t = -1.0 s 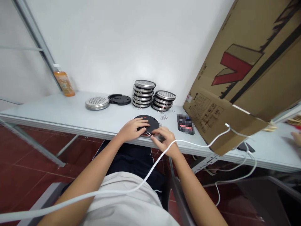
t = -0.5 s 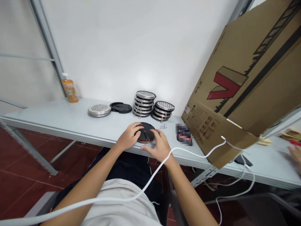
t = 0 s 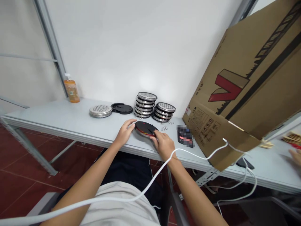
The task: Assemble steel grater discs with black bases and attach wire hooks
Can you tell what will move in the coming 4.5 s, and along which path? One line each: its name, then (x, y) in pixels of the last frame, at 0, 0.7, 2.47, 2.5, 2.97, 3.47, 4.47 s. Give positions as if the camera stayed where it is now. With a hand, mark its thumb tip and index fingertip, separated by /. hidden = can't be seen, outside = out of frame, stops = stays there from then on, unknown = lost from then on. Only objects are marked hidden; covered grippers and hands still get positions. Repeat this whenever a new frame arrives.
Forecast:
assembled steel grater disc with black base: (146, 129) (149, 129) (167, 105) (167, 105) (163, 104) stops
left hand: (135, 124)/(137, 121) (142, 134)/(141, 120) (136, 125)/(139, 124) (136, 125)/(139, 124) (137, 125)/(139, 125) (134, 126)/(136, 126) (104, 114)/(102, 107)
right hand: (152, 137)/(153, 132) (161, 125)/(159, 137) (168, 106)/(173, 106) (168, 106)/(172, 106) (166, 104)/(172, 106) unknown

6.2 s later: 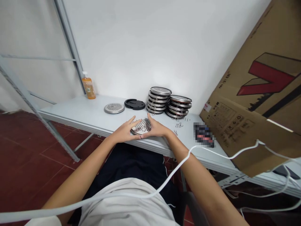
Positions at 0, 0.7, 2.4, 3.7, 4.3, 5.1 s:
perforated steel lid with rim: (142, 126) (141, 118) (169, 113) (146, 119) (136, 116) (136, 116)
flat steel grater insert: hidden hidden (144, 123) (120, 112) (111, 109) (153, 116)
shallow round steel tray: (142, 131) (140, 121) (142, 127) (127, 127) (127, 126) (170, 129)
left hand: (140, 138)/(141, 120) (142, 125)/(128, 104) (144, 129)/(147, 114) (123, 114)/(116, 105) (109, 106)/(109, 105) (155, 121)/(154, 106)
right hand: (142, 138)/(148, 112) (142, 123)/(148, 112) (178, 110)/(170, 116) (148, 120)/(153, 118) (137, 128)/(139, 128) (181, 128)/(182, 133)

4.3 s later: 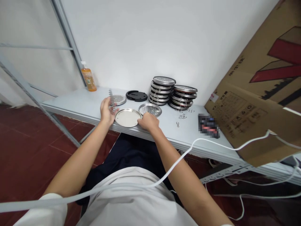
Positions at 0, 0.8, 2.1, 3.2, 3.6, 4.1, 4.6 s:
flat steel grater insert: (111, 100) (156, 107) (175, 109) (159, 120) stops
shallow round steel tray: (128, 118) (174, 119) (165, 121) stops
left hand: (109, 97)/(109, 96) (157, 112)/(157, 96) (164, 113)/(170, 100) (143, 123)/(149, 121) (146, 121)/(151, 118) (160, 129)/(160, 125) (159, 127)/(161, 123)
right hand: (139, 120)/(141, 119) (185, 119)/(185, 123) (184, 110)/(185, 111) (167, 120)/(167, 119) (176, 115)/(174, 117) (184, 114)/(181, 113) (175, 119)/(174, 115)

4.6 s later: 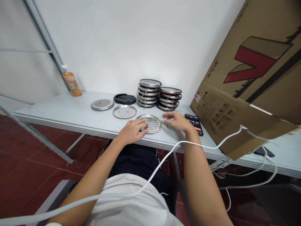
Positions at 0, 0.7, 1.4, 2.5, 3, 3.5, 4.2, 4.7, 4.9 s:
perforated steel lid with rim: (125, 112) (124, 112) (118, 120) (149, 114) (149, 119) (148, 122) stops
left hand: (147, 130)/(149, 125) (133, 117)/(134, 111) (113, 132)/(115, 129) (138, 112)/(139, 115) (137, 115)/(138, 118) (138, 117)/(138, 116) stops
right hand: (163, 121)/(162, 117) (163, 122)/(162, 115) (164, 120)/(162, 113) (160, 115)/(163, 116) (159, 121)/(160, 121) (159, 122)/(159, 124) stops

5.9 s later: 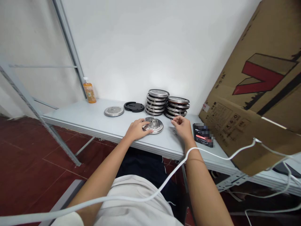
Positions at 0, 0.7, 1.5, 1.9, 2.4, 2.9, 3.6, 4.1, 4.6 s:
perforated steel lid with rim: (152, 125) (151, 125) (149, 125) (158, 128) (160, 127) (164, 124) (155, 126) stops
shallow round steel tray: (152, 129) (151, 129) (149, 129) (158, 132) (160, 132) (164, 128) (155, 131) hidden hidden
round black plastic base: (134, 106) (135, 106) (138, 113) (136, 123) (136, 121) (139, 124) (148, 126) stops
left hand: (153, 131)/(150, 123) (140, 114)/(140, 109) (145, 117)/(141, 112) (137, 135)/(140, 121) (131, 113)/(131, 114) (133, 117)/(135, 119) (143, 120)/(146, 119) (142, 120)/(145, 119) (142, 119)/(142, 118)
right hand: (172, 120)/(174, 121) (169, 120)/(169, 122) (146, 135)/(152, 124) (159, 139)/(160, 124) (161, 138)/(163, 123) (165, 134)/(167, 121) (157, 138)/(158, 123) (157, 140)/(155, 123) (157, 141)/(156, 123)

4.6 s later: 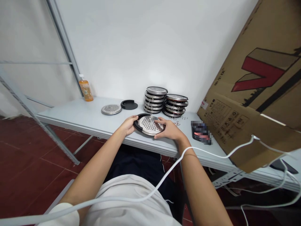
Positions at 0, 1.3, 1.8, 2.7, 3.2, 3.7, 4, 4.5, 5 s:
perforated steel lid with rim: (151, 125) (149, 122) (148, 123) (145, 124) (143, 122) stops
small wire hook: (173, 130) (173, 130) (173, 130) (173, 130) (180, 124) (185, 119) (188, 116) hidden hidden
left hand: (139, 117)/(139, 116) (139, 115)/(141, 112) (139, 115)/(141, 112) (143, 119)/(142, 114) (141, 120)/(139, 116) (139, 133)/(139, 119) (141, 131)/(140, 119) stops
right hand: (155, 139)/(154, 121) (151, 139)/(152, 118) (149, 139)/(152, 112) (147, 138)/(150, 114) (173, 130)/(176, 130) (173, 130)/(173, 131) (189, 118)/(190, 118) (185, 120)/(184, 119) (184, 121)/(185, 123)

